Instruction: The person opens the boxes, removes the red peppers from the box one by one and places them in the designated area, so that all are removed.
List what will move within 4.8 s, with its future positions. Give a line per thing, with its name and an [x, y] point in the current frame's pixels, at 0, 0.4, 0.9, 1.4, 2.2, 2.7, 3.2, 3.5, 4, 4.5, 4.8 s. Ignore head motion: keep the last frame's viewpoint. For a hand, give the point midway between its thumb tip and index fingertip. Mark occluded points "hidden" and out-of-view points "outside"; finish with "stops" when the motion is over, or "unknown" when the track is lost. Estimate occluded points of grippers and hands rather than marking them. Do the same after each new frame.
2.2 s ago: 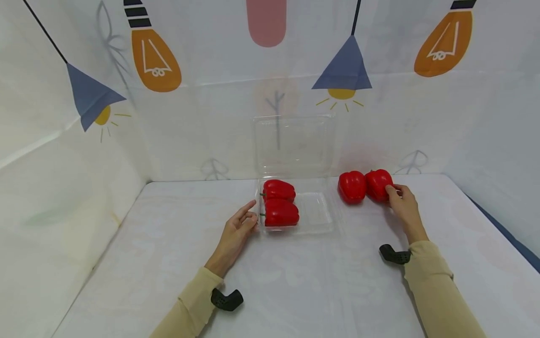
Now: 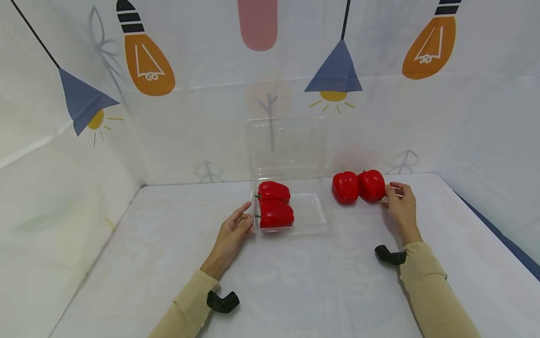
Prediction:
right hand: [396, 185] [400, 177] [392, 172] [379, 172] [357, 178] [338, 189] [315, 203] [307, 207] [296, 213] [282, 215] [280, 216]

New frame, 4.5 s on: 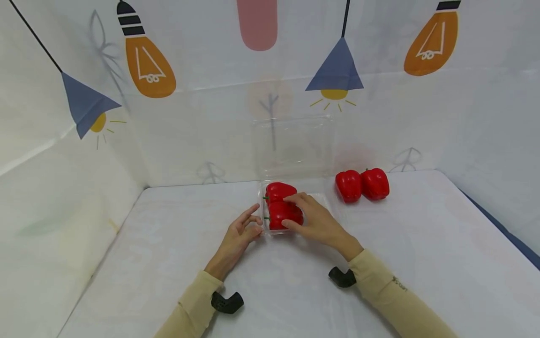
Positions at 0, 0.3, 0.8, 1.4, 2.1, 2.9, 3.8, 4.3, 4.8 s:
red bell pepper: [285, 216] [285, 215] [284, 216] [286, 212] [291, 207] [310, 197] [329, 193] [339, 194] [345, 196]
right hand: [285, 214] [283, 216] [283, 214] [285, 209] [294, 204] [316, 195] [338, 187] [349, 187] [354, 188]

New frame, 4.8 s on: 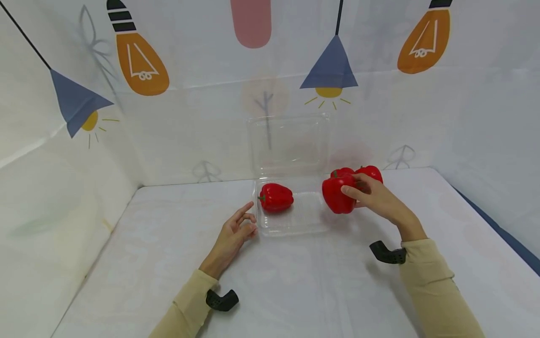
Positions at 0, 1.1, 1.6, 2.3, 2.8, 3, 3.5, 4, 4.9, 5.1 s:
red bell pepper: [340, 193] [355, 199] [361, 207] [361, 211] [361, 212] [360, 211] [358, 211] [357, 210] stops
right hand: [349, 185] [362, 192] [363, 201] [359, 204] [364, 208] [364, 209] [364, 208] [365, 209] [367, 206] [369, 199]

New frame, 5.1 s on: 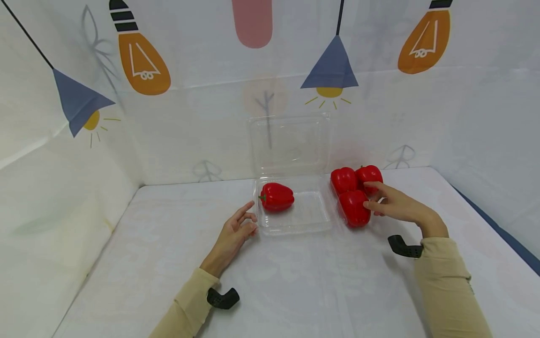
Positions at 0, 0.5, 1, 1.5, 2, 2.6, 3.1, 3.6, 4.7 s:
right hand: [369, 198] [363, 183] [349, 190] [333, 198] [322, 203] [310, 209] [300, 211] [286, 204] [277, 202]

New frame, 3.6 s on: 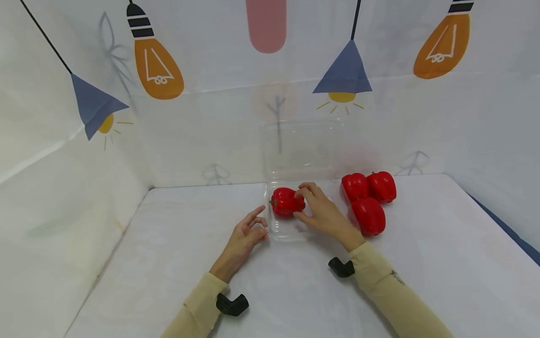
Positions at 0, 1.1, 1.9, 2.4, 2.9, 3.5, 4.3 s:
red bell pepper: [287, 202] [287, 203] [289, 205] [295, 204] [298, 206] [302, 207] [311, 204]
right hand: [297, 209] [287, 207] [290, 208] [297, 206] [300, 208] [307, 206] [319, 199]

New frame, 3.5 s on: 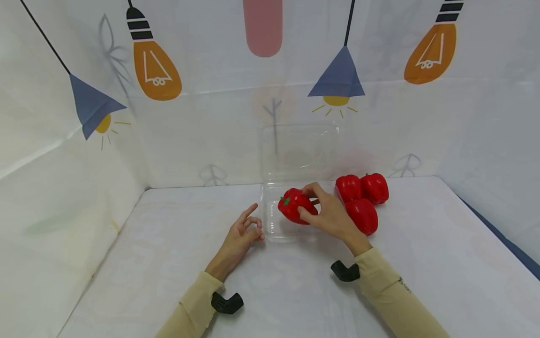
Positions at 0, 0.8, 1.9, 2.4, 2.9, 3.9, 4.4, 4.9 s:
red bell pepper: [297, 207] [306, 204] [352, 191] [377, 188] [384, 190] [388, 198] [393, 202] [393, 207]
right hand: [302, 206] [314, 199] [363, 179] [392, 177] [399, 180] [402, 188] [405, 191] [405, 197]

